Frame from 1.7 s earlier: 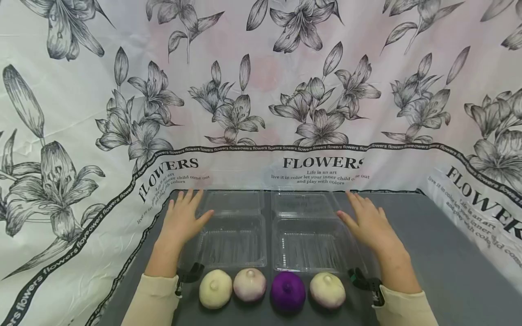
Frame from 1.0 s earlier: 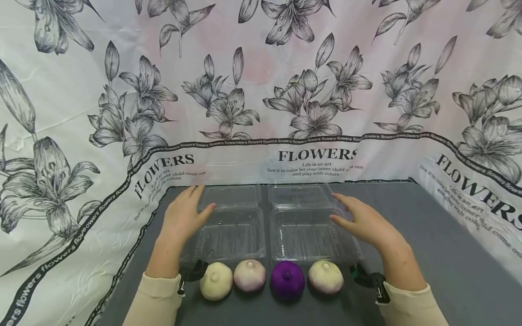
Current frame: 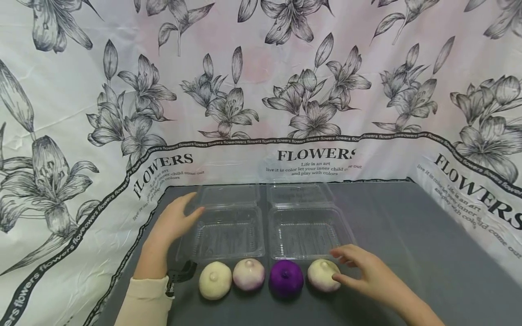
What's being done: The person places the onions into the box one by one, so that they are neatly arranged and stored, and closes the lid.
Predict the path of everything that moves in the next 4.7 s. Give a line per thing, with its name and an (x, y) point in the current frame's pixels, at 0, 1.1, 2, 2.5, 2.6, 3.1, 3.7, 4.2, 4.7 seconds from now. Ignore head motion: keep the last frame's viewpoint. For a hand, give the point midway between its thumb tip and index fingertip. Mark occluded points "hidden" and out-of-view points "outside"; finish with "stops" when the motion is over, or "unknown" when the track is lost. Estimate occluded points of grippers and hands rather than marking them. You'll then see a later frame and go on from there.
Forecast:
white onion with purple base: (323, 275) (323, 275) (323, 274) (323, 259) (322, 251) (322, 213) (323, 214) (322, 224) (327, 223)
left hand: (205, 200) (194, 222) (195, 221) (194, 221) (194, 221) (208, 199) (277, 217) (281, 225) (282, 226)
right hand: (333, 265) (327, 277) (330, 274) (332, 260) (333, 252) (332, 216) (331, 213) (325, 225) (332, 223)

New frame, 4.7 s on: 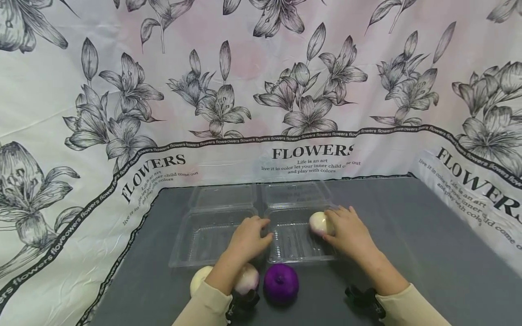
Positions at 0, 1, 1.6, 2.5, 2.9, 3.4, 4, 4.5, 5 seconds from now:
deep purple onion: (281, 283) (281, 283) (281, 283) (273, 287) (274, 287) (295, 223) (288, 223) (285, 233) (283, 232)
right hand: (328, 224) (325, 218) (285, 271) (275, 288) (277, 287) (298, 223) (293, 222) (291, 231) (289, 229)

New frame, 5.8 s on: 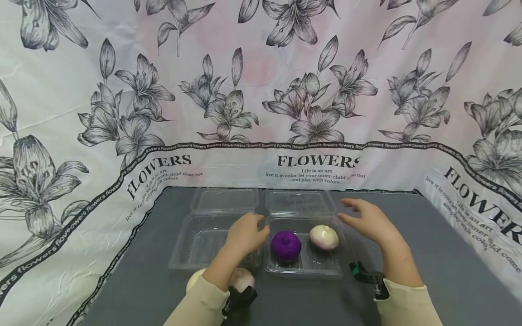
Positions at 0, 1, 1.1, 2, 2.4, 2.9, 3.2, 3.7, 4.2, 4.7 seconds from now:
white onion with purple base: (324, 238) (324, 238) (324, 238) (324, 238) (328, 241) (334, 267) (344, 270) (323, 253) (328, 242) (330, 240)
deep purple onion: (285, 245) (285, 245) (285, 245) (285, 245) (288, 249) (298, 286) (301, 276) (283, 250) (290, 241) (290, 238)
clear plastic clamshell box: (304, 244) (304, 244) (307, 243) (309, 242) (311, 244) (320, 266) (321, 260) (309, 236) (313, 231) (313, 232)
left hand: (270, 223) (276, 215) (275, 215) (276, 204) (274, 199) (274, 210) (280, 204) (274, 200) (277, 217) (280, 239)
right hand: (340, 207) (337, 217) (337, 216) (342, 212) (344, 216) (346, 210) (350, 204) (356, 204) (353, 209) (359, 241)

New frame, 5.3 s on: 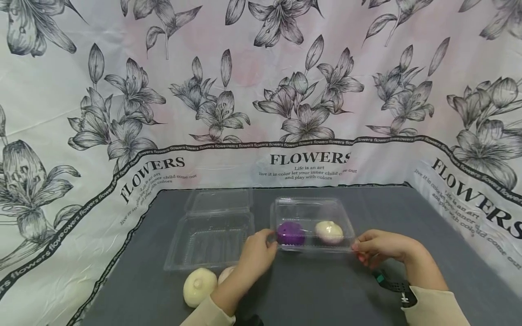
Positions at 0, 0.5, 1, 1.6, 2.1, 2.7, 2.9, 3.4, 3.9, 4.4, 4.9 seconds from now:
white onion with purple base: (329, 233) (334, 228) (333, 228) (330, 226) (330, 227) (337, 219) stops
deep purple onion: (290, 234) (299, 228) (296, 228) (296, 226) (301, 227) (309, 219) stops
clear plastic clamshell box: (312, 225) (319, 224) (318, 226) (314, 223) (316, 223) (323, 215) stops
left hand: (279, 236) (288, 248) (292, 250) (289, 248) (288, 245) (301, 247) (302, 254) (262, 234) (206, 216) (179, 213) (187, 224)
right hand: (359, 251) (366, 245) (366, 247) (360, 243) (361, 246) (367, 239) (376, 229) (341, 210) (293, 206) (275, 220) (242, 265)

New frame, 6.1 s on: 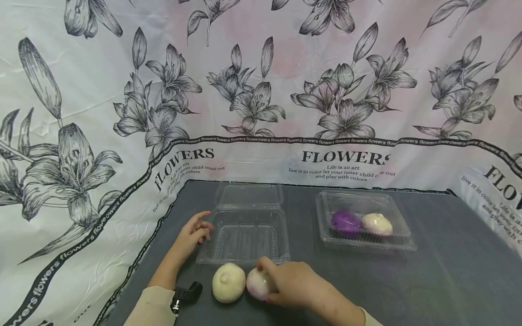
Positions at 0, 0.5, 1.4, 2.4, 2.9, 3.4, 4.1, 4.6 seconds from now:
pale pink onion: (262, 283) (262, 283) (286, 249) (266, 231) (263, 242) (265, 239) stops
right hand: (268, 284) (265, 284) (289, 249) (269, 232) (267, 240) (270, 239) (232, 276) (232, 288)

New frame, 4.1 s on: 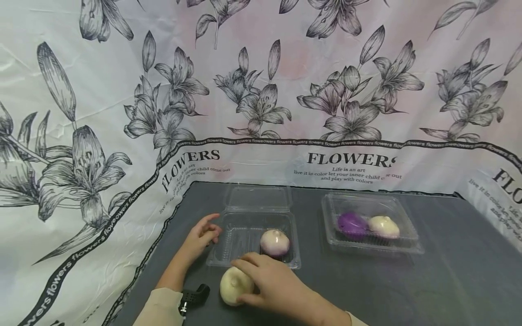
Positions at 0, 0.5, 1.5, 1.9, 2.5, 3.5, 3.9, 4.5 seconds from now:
cream white onion: (237, 286) (234, 288) (235, 288) (239, 267) (235, 245) (237, 246) stops
left hand: (223, 222) (224, 221) (224, 222) (223, 222) (224, 221) (224, 221) (224, 219) (221, 211)
right hand: (239, 278) (239, 290) (245, 288) (247, 267) (239, 245) (241, 242) (248, 228) (298, 210)

